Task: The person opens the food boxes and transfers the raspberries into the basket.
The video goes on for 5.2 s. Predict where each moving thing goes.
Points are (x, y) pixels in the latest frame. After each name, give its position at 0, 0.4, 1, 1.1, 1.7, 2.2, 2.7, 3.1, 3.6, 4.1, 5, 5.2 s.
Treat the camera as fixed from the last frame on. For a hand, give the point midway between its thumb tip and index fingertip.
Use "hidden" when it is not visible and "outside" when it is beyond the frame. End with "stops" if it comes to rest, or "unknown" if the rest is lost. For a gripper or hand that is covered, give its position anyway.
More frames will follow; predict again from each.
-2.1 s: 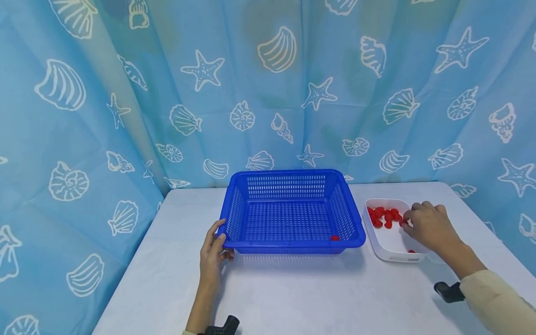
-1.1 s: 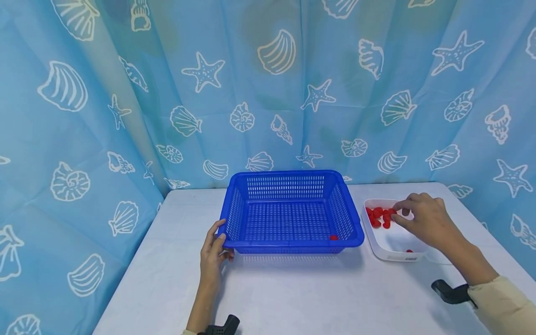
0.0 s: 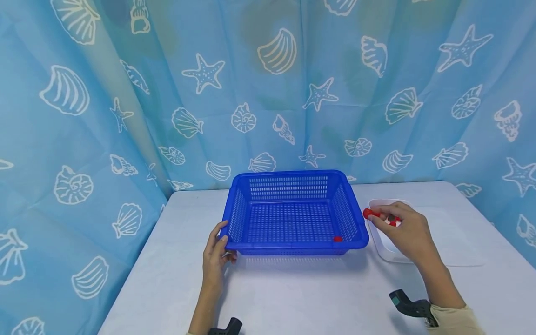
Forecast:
red raspberry: (367, 213) (362, 210) (360, 206) (357, 208) (342, 214) (337, 217) (332, 215) stops
right hand: (372, 211) (368, 208) (365, 206) (362, 207) (347, 214) (341, 216) (349, 215) (371, 212) (383, 211) (388, 210) (390, 213) (389, 215)

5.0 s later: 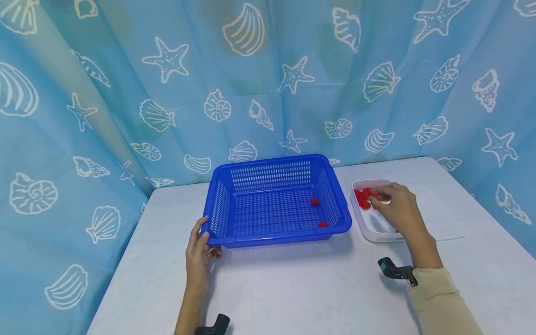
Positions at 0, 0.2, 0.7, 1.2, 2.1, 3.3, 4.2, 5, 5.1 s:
red raspberry: hidden hidden hidden hidden (365, 200) (358, 192) (341, 193) (332, 197) (330, 201)
right hand: (373, 195) (372, 197) (370, 202) (368, 203) (368, 202) (364, 189) (347, 194) (337, 197) (337, 197)

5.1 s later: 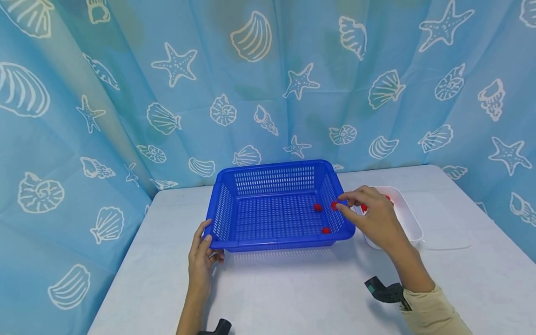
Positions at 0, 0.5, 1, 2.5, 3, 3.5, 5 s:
red raspberry: (334, 206) (255, 233) (255, 233) hidden hidden hidden hidden
right hand: (341, 202) (349, 198) (372, 192) (380, 206) (380, 209) (380, 212) (377, 215)

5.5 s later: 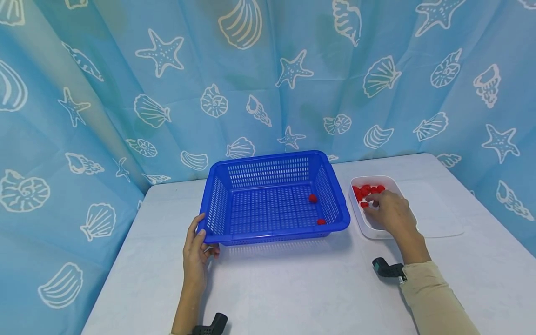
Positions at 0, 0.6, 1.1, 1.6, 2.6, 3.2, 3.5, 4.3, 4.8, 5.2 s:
red raspberry: (364, 205) (365, 206) (364, 197) (357, 190) (342, 195) (302, 224) (302, 224) hidden hidden hidden
right hand: (367, 206) (367, 205) (369, 197) (364, 191) (346, 194) (345, 191) (353, 188) (366, 182) (365, 186) (359, 194)

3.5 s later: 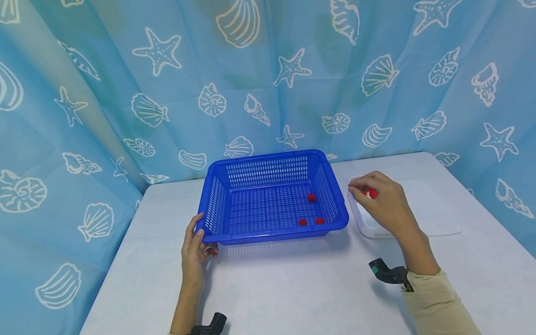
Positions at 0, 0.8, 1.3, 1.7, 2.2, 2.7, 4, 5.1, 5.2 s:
red raspberry: hidden hidden hidden hidden (358, 196) (358, 196) (355, 185) (339, 188) (337, 189)
right hand: (352, 187) (365, 181) (364, 185) (358, 193) (356, 198) (359, 197) (359, 185) (341, 189) (340, 190)

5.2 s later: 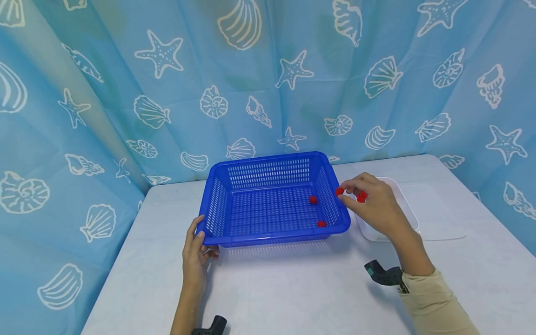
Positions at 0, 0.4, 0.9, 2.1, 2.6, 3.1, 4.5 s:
red raspberry: (339, 192) (295, 221) stops
right hand: (342, 192) (338, 194) (352, 188) (366, 195) (365, 198) stops

